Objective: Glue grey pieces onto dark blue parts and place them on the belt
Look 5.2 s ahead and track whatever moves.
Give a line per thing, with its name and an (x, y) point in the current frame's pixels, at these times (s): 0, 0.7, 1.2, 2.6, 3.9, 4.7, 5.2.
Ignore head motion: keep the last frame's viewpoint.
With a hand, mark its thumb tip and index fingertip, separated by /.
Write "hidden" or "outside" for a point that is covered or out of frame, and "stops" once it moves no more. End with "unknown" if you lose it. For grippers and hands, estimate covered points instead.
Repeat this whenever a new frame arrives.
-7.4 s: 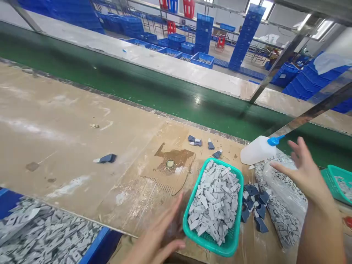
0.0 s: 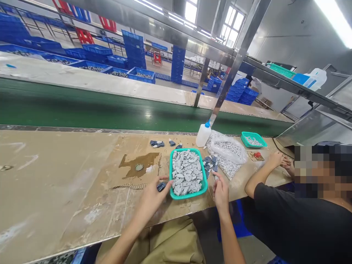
teal basket of grey pieces: (188, 174) (191, 181) (232, 205) (202, 181) (201, 169) stops
pile of dark blue parts: (210, 164) (210, 164) (210, 164) (184, 159) (176, 158) stops
dark blue part: (161, 186) (165, 189) (210, 190) hidden (97, 200) (97, 207) (109, 167)
small grey piece: hidden hidden hidden hidden hidden (155, 174) (141, 170)
left hand: (173, 180)/(169, 181) (180, 188)/(174, 191) (215, 194)/(214, 197) (185, 157)/(190, 156) (110, 189)/(115, 188) (112, 200)/(115, 199) (106, 169)/(117, 163)
right hand: (217, 179)/(212, 173) (206, 175)/(206, 182) (248, 209)/(243, 203) (216, 179)/(213, 177) unknown

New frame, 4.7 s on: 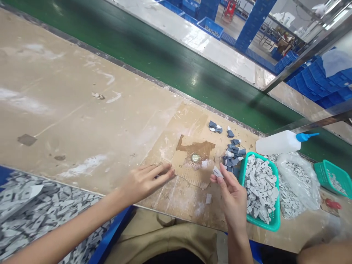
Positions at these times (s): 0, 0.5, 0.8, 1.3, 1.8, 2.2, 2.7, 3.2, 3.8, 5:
dark blue part: (157, 176) (187, 145) (190, 138) (188, 137) (189, 145) (191, 150) (194, 171) (191, 169) (178, 152) (158, 68)
small grey piece: (218, 173) (203, 156) (199, 158) (199, 158) (198, 158) (201, 158) (199, 166) (192, 164) (180, 146) (162, 69)
left hand: (170, 175)/(172, 175) (179, 148)/(187, 141) (181, 142)/(183, 135) (175, 139)/(178, 140) (179, 145)/(181, 144) (182, 152)/(181, 148) (186, 168)/(188, 164) (185, 167)/(185, 162) (176, 149)/(177, 142) (218, 131)/(218, 126)
right hand: (218, 177)/(217, 165) (202, 162)/(202, 155) (200, 162)/(194, 156) (198, 163)/(191, 156) (199, 163)/(191, 156) (200, 163)/(194, 155) (198, 170)/(193, 161) (197, 167)/(183, 157) (228, 167)/(230, 153) (249, 180)/(251, 183)

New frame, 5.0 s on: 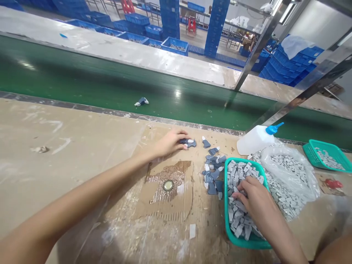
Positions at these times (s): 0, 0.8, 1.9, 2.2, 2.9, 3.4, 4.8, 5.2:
dark blue part: (184, 141) (161, 169) (148, 171) (151, 172) (156, 173) (164, 196) hidden (161, 105)
small grey piece: hidden (223, 208) (179, 183) (180, 183) (179, 183) (178, 192) hidden (165, 108)
left hand: (189, 146)/(191, 140) (156, 177)/(161, 162) (130, 183)/(139, 169) (135, 182)/(139, 172) (138, 186)/(139, 176) (148, 205)/(148, 196) unknown
right hand: (235, 192)/(238, 195) (224, 204)/(220, 207) (168, 194)/(158, 188) (169, 194)/(158, 189) (168, 195)/(156, 190) (165, 202)/(150, 197) (240, 184)/(242, 180) (236, 183)/(237, 189)

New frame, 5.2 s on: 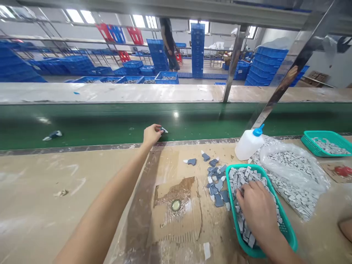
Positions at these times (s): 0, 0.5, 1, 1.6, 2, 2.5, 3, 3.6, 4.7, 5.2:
dark blue part: (162, 130) (149, 131) stops
dark blue part: (191, 161) (193, 161) (169, 178) (158, 185) (164, 185) (176, 202) (182, 216) (184, 214) (163, 137) (151, 130)
small grey piece: (166, 131) (153, 130) stops
small grey piece: hidden hidden (212, 223) (201, 196) (201, 197) (207, 199) (199, 208) (190, 203) (168, 137) (155, 130)
left hand: (161, 131)/(160, 127) (195, 164)/(197, 158) (167, 181)/(168, 177) (141, 198)/(146, 192) (143, 200)/(144, 196) (156, 216)/(157, 208) (158, 225)/(158, 220) (159, 224)/(158, 219) (168, 139)/(164, 138) (195, 145)/(200, 140)
right hand: (241, 189)/(243, 195) (242, 191)/(246, 190) (192, 225)/(188, 217) (182, 211)/(169, 205) (182, 212)/(166, 208) (177, 213)/(167, 207) (175, 219)/(155, 216) (169, 224)/(143, 219) (238, 185)/(239, 183) (246, 184)/(244, 182)

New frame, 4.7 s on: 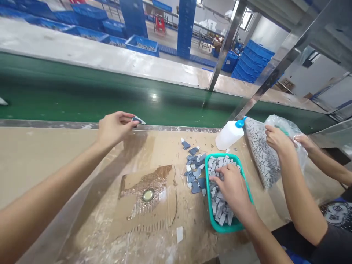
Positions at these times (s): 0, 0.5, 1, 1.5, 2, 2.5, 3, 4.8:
dark blue part: (136, 120) (119, 111) (119, 111) (119, 111) (119, 111) hidden hidden hidden
dark blue part: (185, 144) (185, 144) (165, 148) (110, 180) (99, 183) (114, 185) (127, 210) (132, 150)
small grey piece: (141, 122) (124, 111) (124, 111) (124, 111) (124, 111) hidden hidden hidden
small grey piece: hidden (227, 174) (178, 215) (150, 193) (144, 198) (141, 200) (132, 208) (137, 146)
left hand: (141, 123)/(136, 121) (175, 133)/(181, 128) (167, 153)/(166, 148) (106, 187)/(111, 184) (98, 189)/(102, 186) (110, 189)/(115, 187) (123, 216)/(122, 211) (136, 144)/(141, 139)
right hand: (215, 175)/(217, 173) (224, 175)/(222, 172) (172, 224)/(168, 207) (152, 201)/(151, 191) (152, 204)/(140, 200) (153, 205)/(135, 204) (144, 212)/(124, 211) (228, 176)/(225, 174)

